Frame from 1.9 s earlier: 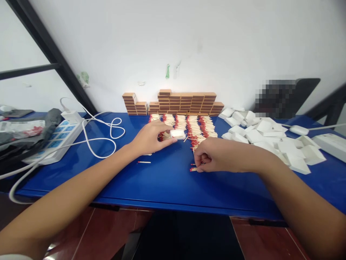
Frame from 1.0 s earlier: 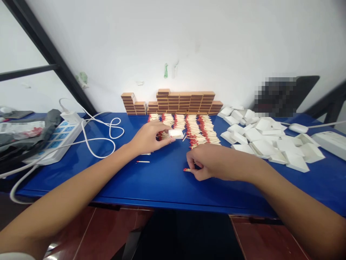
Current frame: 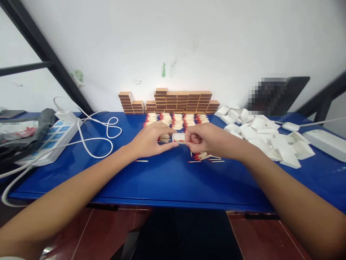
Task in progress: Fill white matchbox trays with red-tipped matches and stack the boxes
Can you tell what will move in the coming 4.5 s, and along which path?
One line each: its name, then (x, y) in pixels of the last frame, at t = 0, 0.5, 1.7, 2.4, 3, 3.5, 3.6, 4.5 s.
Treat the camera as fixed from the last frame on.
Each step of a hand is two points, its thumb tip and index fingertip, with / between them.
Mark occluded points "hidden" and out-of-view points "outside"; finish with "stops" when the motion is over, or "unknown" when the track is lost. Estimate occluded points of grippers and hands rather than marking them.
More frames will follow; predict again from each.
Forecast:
right hand: (192, 148)/(192, 146) (187, 144)/(187, 145) (195, 152)/(201, 151) (193, 148)/(198, 150) (191, 151)/(199, 151) (189, 146)/(195, 148) (187, 142)/(192, 144) (179, 136)/(182, 140)

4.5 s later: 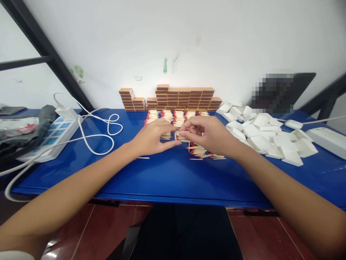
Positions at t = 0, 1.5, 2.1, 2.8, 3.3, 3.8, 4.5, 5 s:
right hand: (180, 133)/(183, 137) (199, 155)/(200, 155) (198, 155)/(199, 154) (197, 154)/(199, 154) (195, 153)/(195, 152) stops

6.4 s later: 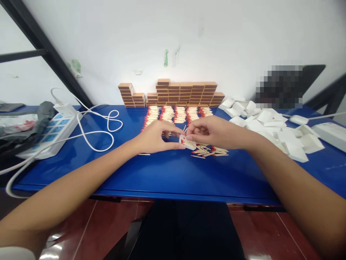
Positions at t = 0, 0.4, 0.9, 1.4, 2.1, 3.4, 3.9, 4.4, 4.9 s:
white matchbox tray: (187, 143) (185, 138) (185, 135) (184, 134) (182, 129) (181, 130) stops
small bunch of red-tipped matches: (188, 140) (186, 137) (186, 134) (185, 133) hidden hidden hidden hidden hidden
left hand: (186, 149)/(188, 137) (185, 145)/(185, 134) (184, 141)/(182, 130) (184, 140)/(181, 129) (180, 135)/(177, 125) (180, 136)/(177, 127) stops
right hand: (186, 139)/(191, 142) (190, 141)/(195, 142) (189, 133)/(194, 136) (189, 134)/(194, 137) (193, 138)/(200, 140) (204, 156)/(204, 155) (206, 155)/(210, 158) (198, 151)/(202, 153) (201, 157)/(204, 155)

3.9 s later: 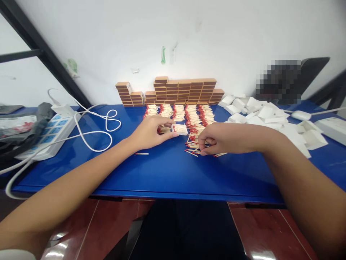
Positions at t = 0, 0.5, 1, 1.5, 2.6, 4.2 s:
red-tipped match: hidden hidden hidden (192, 154) (195, 162) (195, 162)
right hand: (205, 153)/(209, 156) (197, 149)/(200, 151) (199, 155)/(202, 153) (202, 152)/(207, 154) (205, 152)/(206, 155) (207, 159)/(207, 159)

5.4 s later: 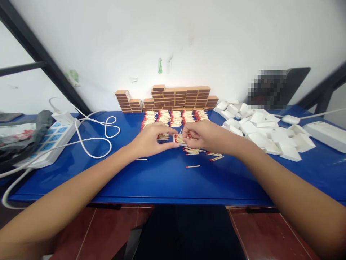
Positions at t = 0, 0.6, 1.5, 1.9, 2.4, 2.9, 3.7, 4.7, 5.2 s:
white matchbox tray: (182, 140) (182, 140) (177, 134) (176, 134) (177, 135) (181, 141) stops
small bunch of red-tipped matches: hidden hidden (192, 156) (190, 161) (188, 147) (183, 139) stops
left hand: (179, 147)/(179, 135) (179, 146)/(179, 136) (176, 141)/(174, 131) (176, 140)/(174, 131) (176, 141)/(174, 131) (179, 148)/(178, 137) stops
right hand: (187, 142)/(188, 142) (187, 141)/(191, 143) (198, 157)/(201, 160) (202, 162)/(200, 162) (198, 151)/(197, 151) (194, 144)/(193, 143) (191, 143)/(193, 142) stops

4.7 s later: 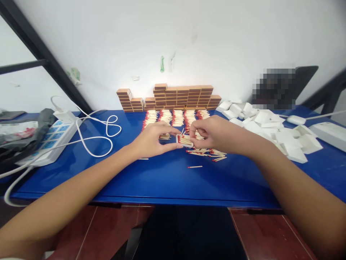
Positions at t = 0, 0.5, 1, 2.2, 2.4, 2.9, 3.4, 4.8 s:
white matchbox tray: (185, 141) (185, 141) (185, 141) (185, 141) (183, 136) (180, 135) stops
red-tipped match: (195, 167) (195, 167) (195, 167) (195, 167) (195, 167) (195, 167) (195, 160) (197, 159)
left hand: (183, 147)/(182, 137) (183, 147)/(182, 136) (183, 147)/(183, 136) (183, 148)/(183, 137) (181, 143)/(179, 132) (179, 141)/(177, 131) stops
right hand: (193, 142)/(194, 141) (193, 142)/(195, 141) (193, 141)/(194, 141) (192, 140)/(195, 139) (197, 144)/(199, 145) (197, 168)/(203, 166) (202, 159)/(206, 161) (192, 155)/(200, 155)

